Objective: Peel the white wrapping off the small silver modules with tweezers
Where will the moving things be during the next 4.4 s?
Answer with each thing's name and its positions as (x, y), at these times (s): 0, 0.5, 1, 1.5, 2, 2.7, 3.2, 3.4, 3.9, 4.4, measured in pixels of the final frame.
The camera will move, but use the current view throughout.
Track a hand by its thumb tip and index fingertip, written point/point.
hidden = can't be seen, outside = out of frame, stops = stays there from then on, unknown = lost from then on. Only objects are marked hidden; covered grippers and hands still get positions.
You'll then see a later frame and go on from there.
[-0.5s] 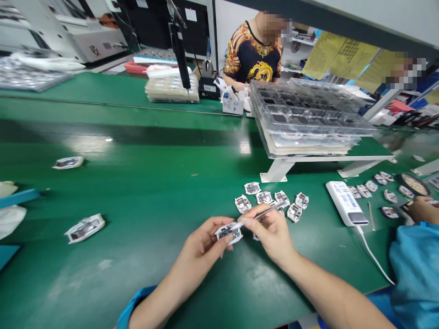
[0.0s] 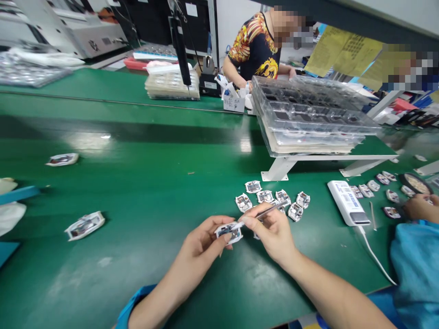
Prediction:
metal tweezers: (262, 214) (264, 220) (262, 224) (261, 225) (263, 222) (259, 214) stops
left hand: (237, 232)/(235, 225) (234, 225)/(233, 223) (234, 234)/(234, 220) (234, 234)/(235, 219) (233, 231)/(235, 220) (230, 230)/(237, 225) (235, 237)/(240, 226) (237, 239)/(239, 227) (235, 236)/(239, 225) (229, 225)/(234, 226)
right hand: (243, 218)/(246, 220) (241, 222)/(242, 225) (239, 225)/(239, 227) (243, 224)/(240, 228) (242, 224)/(243, 225) (241, 217)/(243, 219) (240, 217)/(245, 220) (240, 218)/(244, 220) (241, 220)/(244, 222) (242, 218)/(244, 216)

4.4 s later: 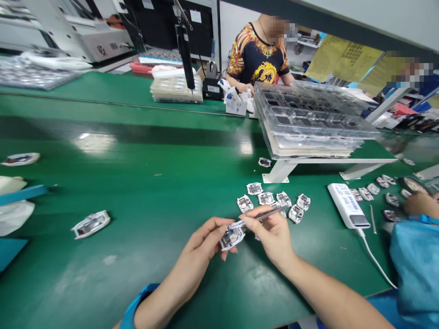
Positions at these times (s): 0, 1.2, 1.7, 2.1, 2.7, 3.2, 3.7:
metal tweezers: (262, 216) (262, 222) (263, 236) (263, 223) stops
left hand: (232, 224)/(236, 226) (234, 226)/(235, 235) (234, 225)/(233, 235) (234, 224)/(233, 235) (233, 228)/(236, 231) (234, 229)/(236, 232) (235, 235)/(236, 231)
right hand: (245, 218)/(246, 217) (242, 230)/(244, 228) (241, 234)/(238, 236) (242, 230)/(243, 230) (242, 227)/(244, 225) (241, 230)/(242, 230) (241, 228)/(241, 228)

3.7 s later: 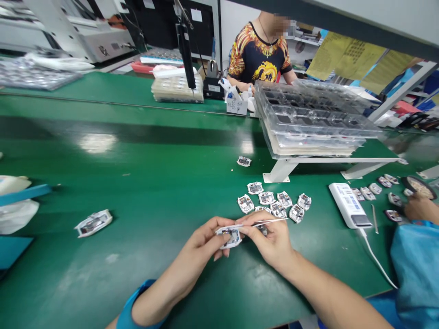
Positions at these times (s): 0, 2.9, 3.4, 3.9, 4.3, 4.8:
metal tweezers: (262, 222) hidden hidden (250, 242) (259, 223) (256, 225)
small white and silver module: (229, 237) (117, 109) stops
small white and silver module: (244, 161) (244, 161) (210, 168) (183, 199) (194, 254) (219, 247)
left hand: (235, 234)/(236, 230) (184, 142)/(179, 135) (233, 176)/(229, 157) (226, 187)/(220, 176) (227, 240)/(226, 216) (238, 250)/(241, 229)

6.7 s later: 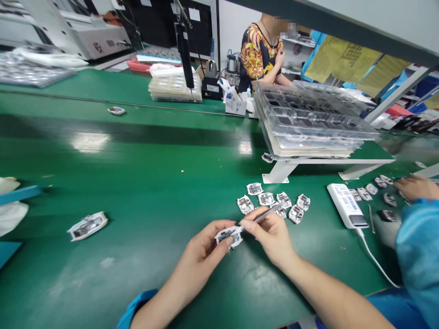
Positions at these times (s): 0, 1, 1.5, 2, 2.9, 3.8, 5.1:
left hand: (236, 236)/(237, 229) (236, 234)/(235, 225) (230, 226)/(233, 225) (229, 228)/(236, 230) (233, 238)/(239, 228) (234, 240)/(238, 227) (233, 227)/(236, 233)

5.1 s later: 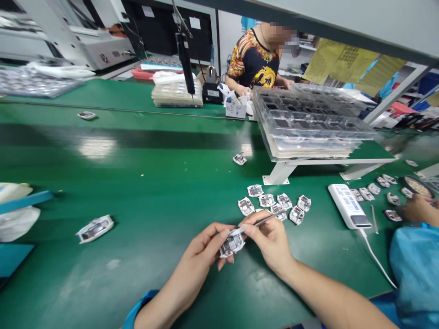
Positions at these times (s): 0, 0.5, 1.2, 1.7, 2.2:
metal tweezers: (259, 222) (268, 245) (261, 230) (259, 226) (262, 226)
right hand: (243, 225)/(245, 227) (238, 246)/(238, 248) (238, 237)/(240, 236) (240, 234)/(242, 234) (241, 232)/(244, 232)

